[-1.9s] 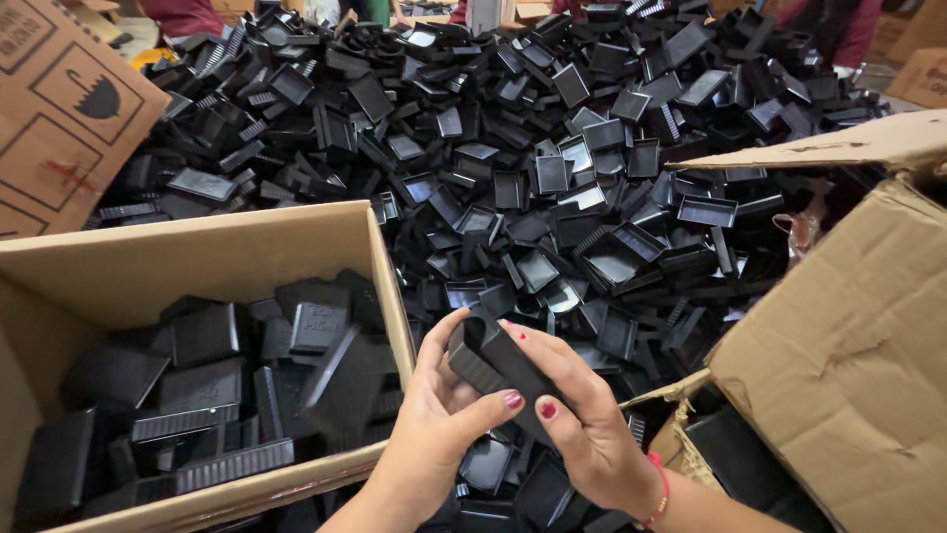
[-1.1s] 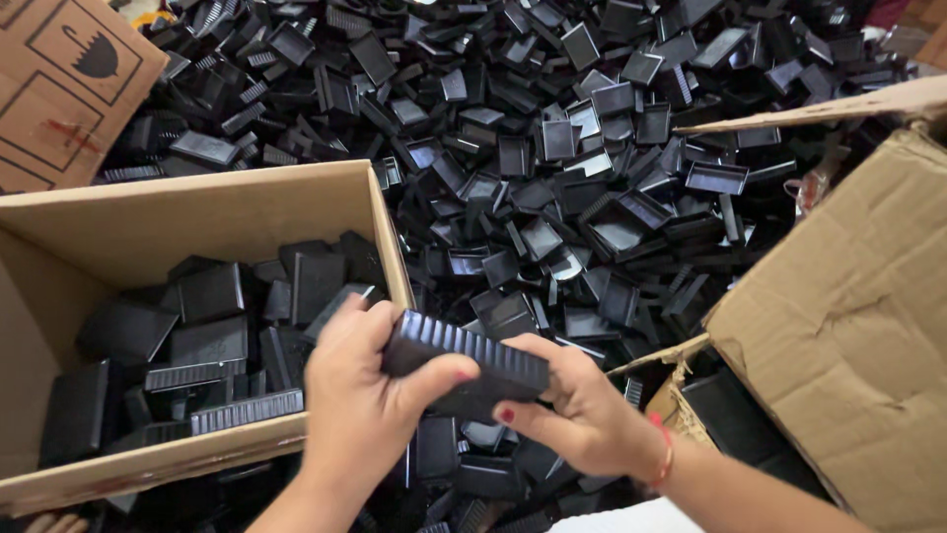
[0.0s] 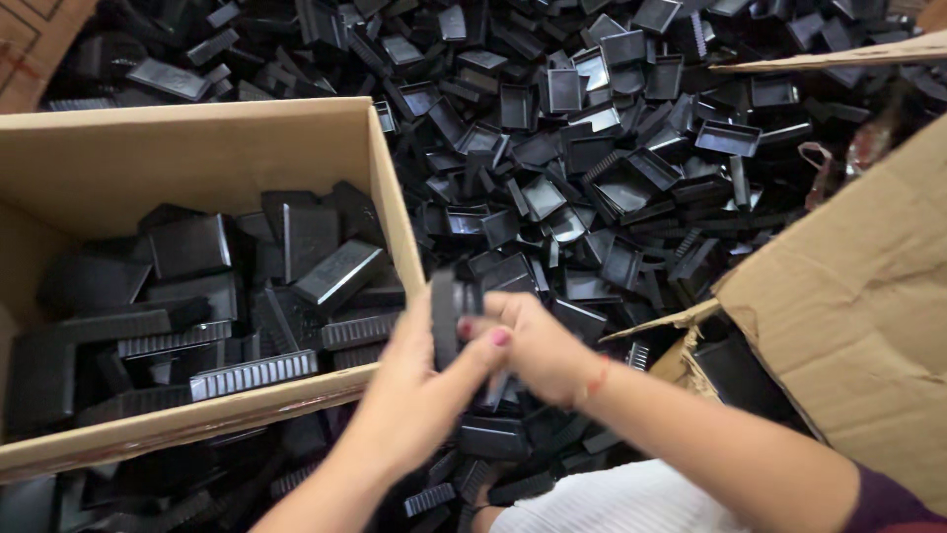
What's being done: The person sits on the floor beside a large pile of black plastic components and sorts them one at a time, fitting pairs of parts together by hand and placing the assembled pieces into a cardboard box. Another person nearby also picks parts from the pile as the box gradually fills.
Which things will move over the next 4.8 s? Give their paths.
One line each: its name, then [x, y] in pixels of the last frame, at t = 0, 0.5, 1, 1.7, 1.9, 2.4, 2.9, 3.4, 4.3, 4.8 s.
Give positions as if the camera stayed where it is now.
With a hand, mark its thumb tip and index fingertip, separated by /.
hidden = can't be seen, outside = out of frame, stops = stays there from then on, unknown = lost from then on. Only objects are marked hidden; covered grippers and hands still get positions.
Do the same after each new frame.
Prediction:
black ribbed plastic case half: [450, 323] [414, 312] [350, 325] [384, 381] [384, 362] [496, 330] [489, 308] [485, 325] [275, 310] [108, 298]
black smooth plastic case half: hidden hidden hidden hidden [509, 339] [525, 275] [529, 284] [528, 304] hidden hidden
left hand: [498, 344]/[478, 311] [372, 275]/[435, 265] [210, 284]/[318, 211] [349, 297]/[353, 258] [352, 314]/[334, 264] [495, 317]/[460, 269] [491, 308]/[470, 232] [486, 324]/[460, 242] [349, 315]/[293, 229] [477, 376]/[443, 287]
right hand: [479, 320]/[464, 328] [497, 389]/[489, 366] [508, 409]/[502, 401] [486, 392]/[472, 381] [499, 371]/[487, 358] [531, 268]/[516, 241] [552, 324]/[511, 254] [534, 344]/[497, 279] [493, 335]/[485, 315] [471, 363]/[480, 357]

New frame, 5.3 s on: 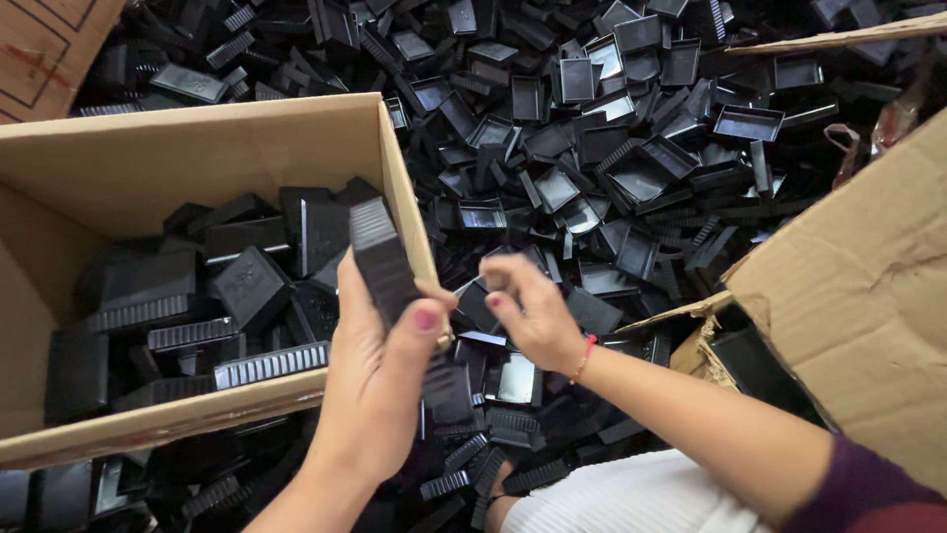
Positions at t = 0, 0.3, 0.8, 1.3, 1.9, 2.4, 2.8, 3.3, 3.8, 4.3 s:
black ribbed plastic case half: [400, 303] [392, 332] [411, 323] [492, 310] [481, 335] [374, 308] [94, 293] stops
black smooth plastic case half: hidden hidden [501, 327] [544, 295] [507, 320] [394, 300] hidden hidden hidden hidden
left hand: [434, 303]/[414, 261] [378, 314]/[424, 304] [399, 307]/[384, 235] [510, 322]/[450, 237] [494, 349]/[450, 251] [424, 319]/[358, 296] [399, 334]/[378, 266] [440, 349]/[424, 288] [414, 359]/[394, 300] [455, 381]/[440, 320]
right hand: [493, 300]/[488, 268] [469, 427]/[461, 383] [526, 321]/[514, 301] [552, 333]/[514, 258] [519, 382]/[521, 297] [513, 351]/[507, 289] [526, 362]/[514, 327] [552, 414]/[544, 394] [530, 390]/[523, 379] [527, 385]/[531, 384]

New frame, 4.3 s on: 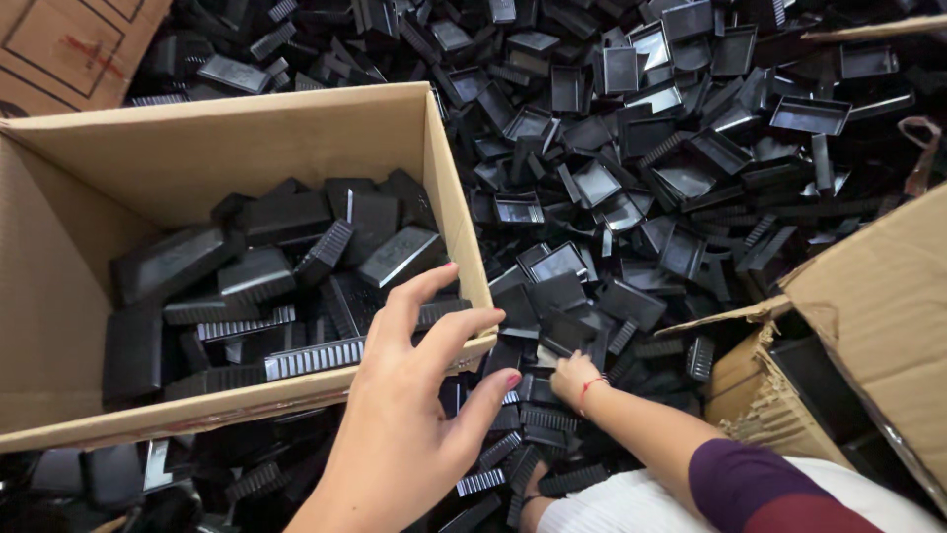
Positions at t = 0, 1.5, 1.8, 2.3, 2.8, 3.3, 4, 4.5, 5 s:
black ribbed plastic case half: hidden [512, 358] [497, 399] [506, 402] [516, 414] [519, 361] [509, 362] [505, 385] [451, 335]
black smooth plastic case half: hidden [549, 353] [535, 394] [580, 279] [577, 272] [558, 324] [537, 337] [528, 370] [469, 320]
left hand: [509, 382]/[495, 318] [531, 430]/[493, 276] [552, 379]/[516, 297] [522, 334]/[541, 314] [564, 399]/[503, 307] [545, 365]/[489, 259] [533, 372]/[481, 263] [511, 378]/[469, 273] [502, 342]/[420, 316]
right hand: [558, 383]/[561, 382] [586, 397]/[524, 377] [569, 433]/[512, 398] [613, 266]/[604, 248] [595, 307]/[568, 236] [589, 366]/[556, 280] [573, 394]/[536, 311] [541, 471]/[540, 345] [544, 377]/[530, 295]

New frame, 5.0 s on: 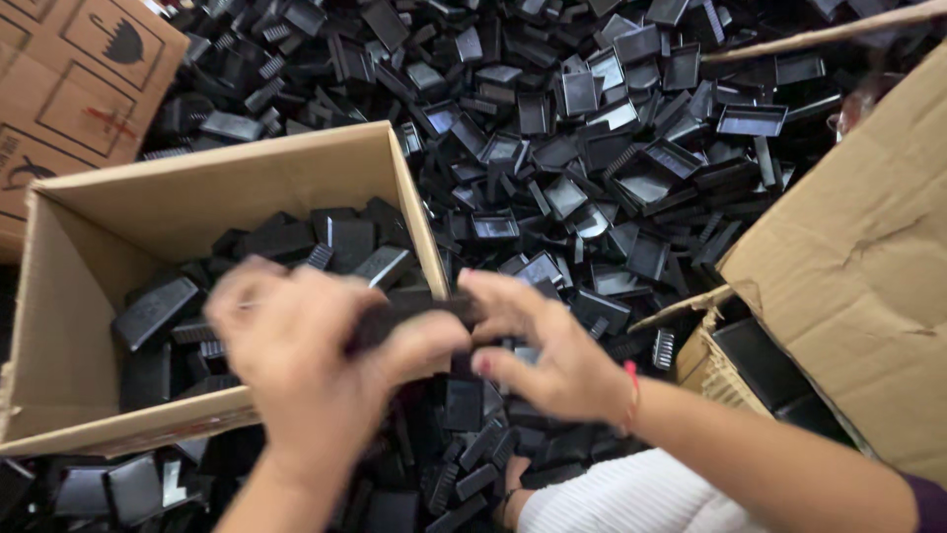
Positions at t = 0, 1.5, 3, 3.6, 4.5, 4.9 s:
black ribbed plastic case half: hidden [422, 295] [480, 332] [472, 326] [99, 315] hidden
left hand: [444, 329]/[373, 311] [471, 344]/[382, 230] [497, 338]/[459, 260] [500, 349]/[456, 253] [383, 301]/[318, 220] [439, 339]/[416, 284]
right hand: [491, 362]/[476, 293] [495, 345]/[521, 305] [529, 324]/[500, 276] [532, 332]/[505, 269] [514, 319]/[507, 297] [571, 440]/[562, 425]

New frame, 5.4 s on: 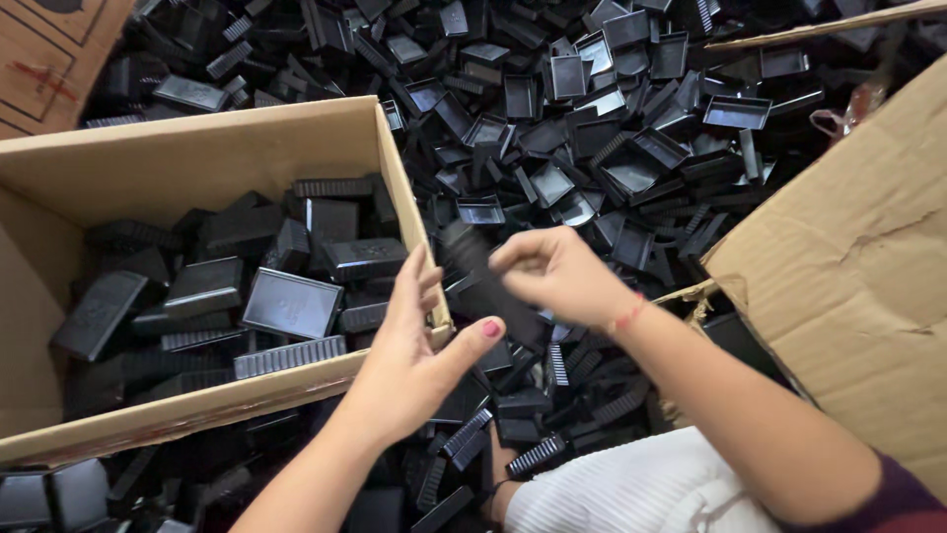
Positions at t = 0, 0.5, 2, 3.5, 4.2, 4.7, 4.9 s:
black ribbed plastic case half: [496, 289] [419, 301] [379, 287] [402, 307] [473, 300] [467, 314] [453, 316]
black smooth plastic case half: hidden hidden hidden [515, 384] [509, 268] [479, 294] [451, 332]
left hand: [501, 317]/[426, 233] [466, 332]/[405, 242] [413, 294]/[351, 231] [423, 314]/[368, 241] [481, 293]/[445, 226] [468, 309]/[424, 242] [467, 312]/[424, 251]
right hand: [508, 283]/[491, 270] [513, 304]/[516, 294] [489, 384]/[481, 384] [528, 367]/[515, 363] [531, 290]/[490, 244] [487, 346]/[493, 275] [480, 365]/[468, 303]

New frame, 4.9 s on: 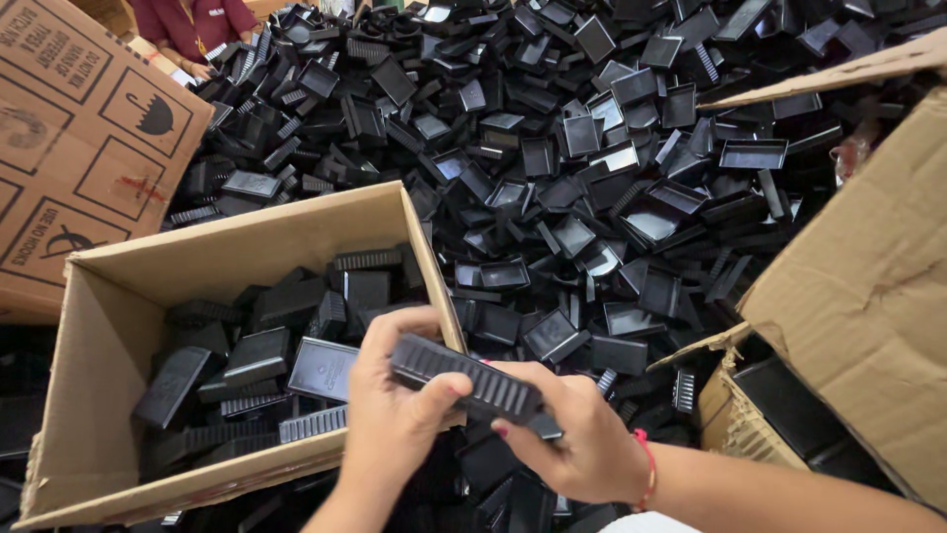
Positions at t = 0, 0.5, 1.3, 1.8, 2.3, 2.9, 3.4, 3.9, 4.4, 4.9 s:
black ribbed plastic case half: hidden hidden [482, 409] [429, 379] [439, 379] [501, 382] [496, 385] [410, 389] hidden hidden
black smooth plastic case half: hidden hidden hidden hidden [522, 336] [524, 361] [513, 372] [424, 375] hidden hidden
black plastic case half: hidden hidden hidden hidden [545, 474] [545, 474] [545, 474] [545, 474] [540, 468] [537, 410]
left hand: [478, 376]/[440, 319] [393, 364]/[335, 290] [508, 472]/[467, 332] [462, 430]/[416, 328] [443, 372]/[402, 325] [513, 387]/[479, 311] [504, 398]/[468, 315] [440, 407]/[363, 383] [414, 383]/[376, 321] [461, 401]/[441, 353]
right hand: [498, 424]/[485, 364] [521, 455]/[510, 433] [497, 475]/[477, 475] [503, 491]/[500, 468] [538, 338]/[523, 317] [548, 389]/[514, 333] [533, 438]/[512, 349] [526, 428]/[510, 348] [552, 507]/[512, 431] [539, 398]/[547, 391]

